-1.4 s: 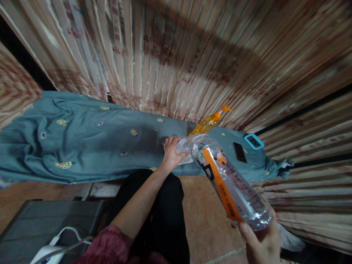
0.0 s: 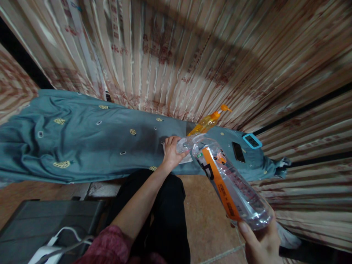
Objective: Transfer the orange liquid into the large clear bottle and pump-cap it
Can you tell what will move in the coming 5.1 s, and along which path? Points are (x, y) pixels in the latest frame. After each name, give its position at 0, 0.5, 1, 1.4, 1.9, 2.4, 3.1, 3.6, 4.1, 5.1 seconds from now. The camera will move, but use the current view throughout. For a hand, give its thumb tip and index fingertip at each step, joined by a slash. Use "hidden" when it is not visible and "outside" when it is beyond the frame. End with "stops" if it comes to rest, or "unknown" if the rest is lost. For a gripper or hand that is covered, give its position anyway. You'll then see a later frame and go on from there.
large clear bottle with orange label: (230, 183) (230, 183) (229, 183) (229, 183) (229, 183) (229, 183) (229, 183) (229, 183) (226, 182) (224, 178)
right hand: (237, 215)/(254, 197) (237, 215)/(254, 198) (237, 217)/(253, 197) (237, 215)/(254, 197) (236, 216)/(253, 197) (239, 216)/(254, 198) (238, 216)/(254, 198) (238, 215)/(254, 198) (235, 215)/(251, 196) (236, 208)/(245, 190)

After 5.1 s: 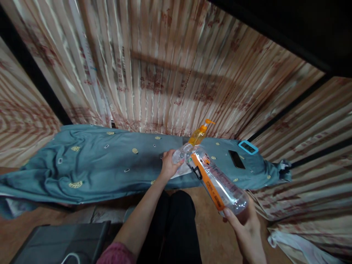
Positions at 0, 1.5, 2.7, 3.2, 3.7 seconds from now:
right hand: (226, 204)/(237, 190) (223, 205)/(237, 190) (228, 207)/(243, 190) (228, 208)/(246, 190) (230, 212)/(244, 195)

